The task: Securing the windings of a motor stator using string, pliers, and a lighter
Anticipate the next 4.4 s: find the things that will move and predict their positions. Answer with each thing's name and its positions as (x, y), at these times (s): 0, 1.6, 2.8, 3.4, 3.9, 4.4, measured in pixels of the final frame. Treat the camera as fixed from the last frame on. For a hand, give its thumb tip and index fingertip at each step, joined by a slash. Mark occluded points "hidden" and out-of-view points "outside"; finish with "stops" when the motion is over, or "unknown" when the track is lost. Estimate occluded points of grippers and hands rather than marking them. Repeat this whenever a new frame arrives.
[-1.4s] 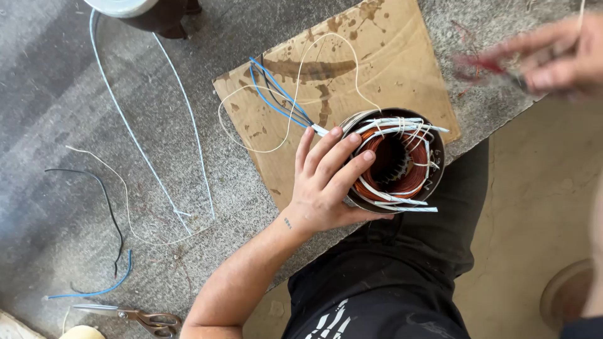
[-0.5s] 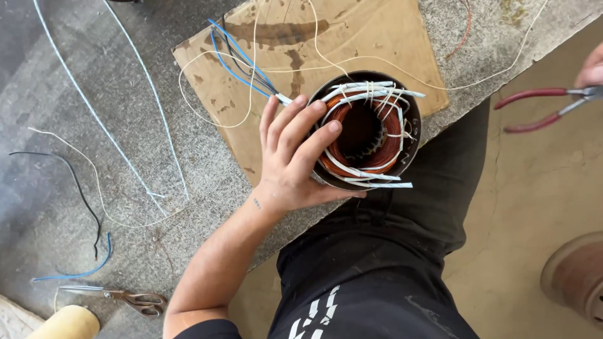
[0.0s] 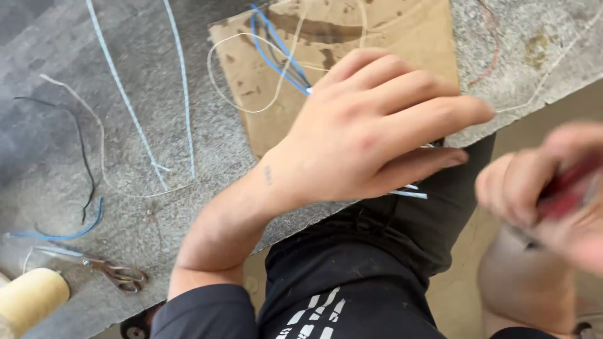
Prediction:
red-handled needle-nose pliers: (561, 196) (453, 130) (473, 113) (451, 129) (461, 115) (442, 127)
motor stator with copper windings: (415, 160) (368, 151) (369, 149) (369, 149) (359, 145) (371, 136)
left hand: (462, 156)/(478, 117) (427, 123)/(420, 124) (416, 98)/(420, 103) (425, 121)/(418, 120) (394, 81)/(387, 90) (390, 53)/(376, 72)
right hand: (595, 217)/(562, 145) (487, 169)/(477, 72) (505, 117)/(490, 75) (470, 147)/(464, 91) (484, 100)/(462, 97) (478, 127)/(475, 120)

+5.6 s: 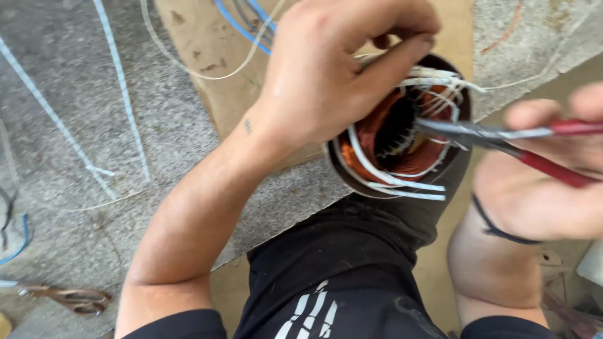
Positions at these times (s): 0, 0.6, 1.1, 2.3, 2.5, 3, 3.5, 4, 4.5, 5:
red-handled needle-nose pliers: hidden (452, 131) (456, 140) (480, 176) hidden hidden hidden (428, 130) (480, 184) (561, 191)
motor stator with copper windings: (403, 132) (397, 134) (386, 132) (426, 104) (441, 73) outside (436, 16) (464, 65) (416, 126) (423, 130)
long cream lacing string: (217, 77) (217, 77) (217, 77) (280, 67) (269, 85) (254, 112) (250, 118) (229, 98) (262, 15) (262, 15)
left hand: (420, 36)/(425, 38) (424, 30)/(426, 35) (415, 27)/(421, 37) (451, 19)/(475, 8) (446, 15)/outside (430, 1)/outside (437, 73)/(454, 49) (427, 59)/outside (389, 138)/(390, 149) (390, 116)/(390, 143)

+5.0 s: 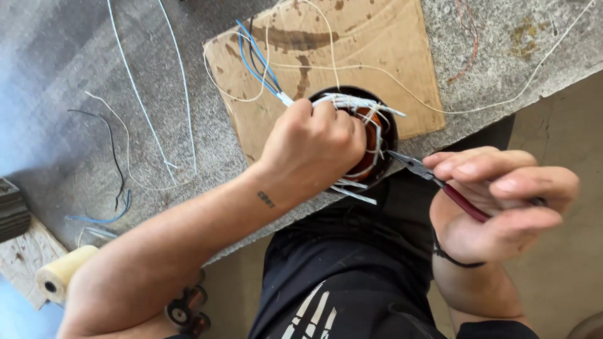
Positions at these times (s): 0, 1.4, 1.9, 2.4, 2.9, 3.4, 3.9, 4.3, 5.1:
red-handled needle-nose pliers: (435, 177) (502, 152) (499, 161) (502, 161) (499, 161) stops
motor stator with copper windings: (363, 137) (339, 134) (335, 133) (331, 134) (336, 133) (323, 127) (333, 136) stops
left hand: (334, 124)/(336, 145) (322, 115)/(319, 134) (317, 116)/(309, 135) (307, 138)/(298, 141) (314, 135)/(309, 143) (305, 122)/(293, 130) (313, 136)/(303, 141) (316, 128)/(310, 141) (309, 130)/(306, 142)
right hand: (553, 217)/(510, 185) (578, 136)/(544, 131) (557, 138)/(536, 135) (552, 138)/(536, 135) (548, 138)/(533, 133) (550, 143)/(537, 139) stops

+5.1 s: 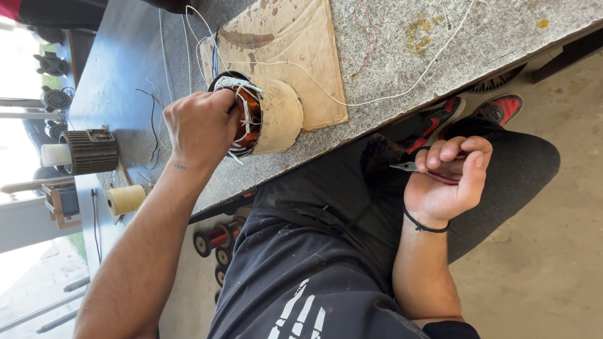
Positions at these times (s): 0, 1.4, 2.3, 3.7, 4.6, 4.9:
red-handled needle-nose pliers: (426, 170) (435, 171) (412, 234) (183, 74) (188, 78) (187, 80)
motor stator with copper windings: (260, 114) (259, 117) (215, 109) (220, 100) (214, 97) (215, 97)
left hand: (238, 110)/(225, 117) (238, 112)/(228, 121) (209, 77)/(209, 71) (195, 136)/(231, 79) (189, 127)/(229, 75) (190, 125)/(229, 76)
right hand: (483, 154)/(470, 148) (495, 154)/(478, 150) (440, 251)/(435, 251) (143, 80)/(190, 103) (152, 75)/(192, 105) (140, 100)/(187, 114)

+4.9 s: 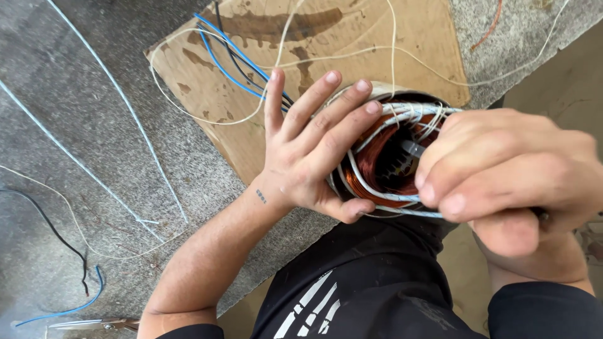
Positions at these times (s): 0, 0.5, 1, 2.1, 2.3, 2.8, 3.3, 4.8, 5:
red-handled needle-nose pliers: (417, 151) (415, 153) (426, 156) (473, 158) (474, 154) (465, 151) (453, 154) (463, 154) (457, 149)
left hand: (367, 215)/(374, 108) (370, 214)/(372, 109) (371, 215)/(375, 106) (372, 204)/(373, 110) (373, 206)/(372, 110) (375, 201)/(372, 110) (374, 201)/(373, 109) (371, 199)/(375, 110) (362, 185)/(376, 113)
right hand: (520, 246)/(449, 207) (527, 216)/(460, 196) (547, 172)/(495, 169) outside/(568, 117) outside/(589, 126) (571, 188)/(547, 106) (567, 207)/(538, 127) (601, 185)/(553, 125) outside/(578, 129)

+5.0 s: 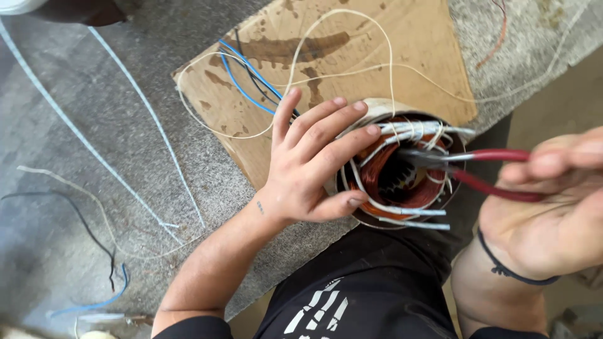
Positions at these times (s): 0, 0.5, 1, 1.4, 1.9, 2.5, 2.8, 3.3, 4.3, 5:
red-handled needle-nose pliers: (457, 165) (499, 242) (512, 87) (464, 40) (477, 41) (472, 39) (468, 37) (470, 38) (465, 21) (465, 21)
motor stator with copper windings: (400, 165) (408, 170) (409, 168) (406, 167) (404, 175) (404, 175) (404, 175) (404, 175) (379, 118) (374, 130)
long cream lacing string: (294, 64) (294, 64) (294, 64) (294, 64) (294, 64) (292, 44) (295, 28) (285, 64) (320, 82) (311, 103)
left hand: (359, 199)/(375, 131) (397, 139)/(398, 144) (402, 143)/(393, 164) (396, 142)/(385, 151) (410, 138)/(384, 134) (355, 118)/(376, 131) (377, 128)/(365, 136) (380, 146)/(373, 100) (361, 82)/(366, 101) (361, 101)/(367, 111)
right hand: outside/(578, 148) outside outside/(601, 105) (538, 18)/(543, 15) (527, 38)/(516, 30) (515, 37)/(505, 34) (508, 39)/(500, 38) (502, 43)/(495, 41) (406, 117)/(419, 102) (401, 130)/(410, 118)

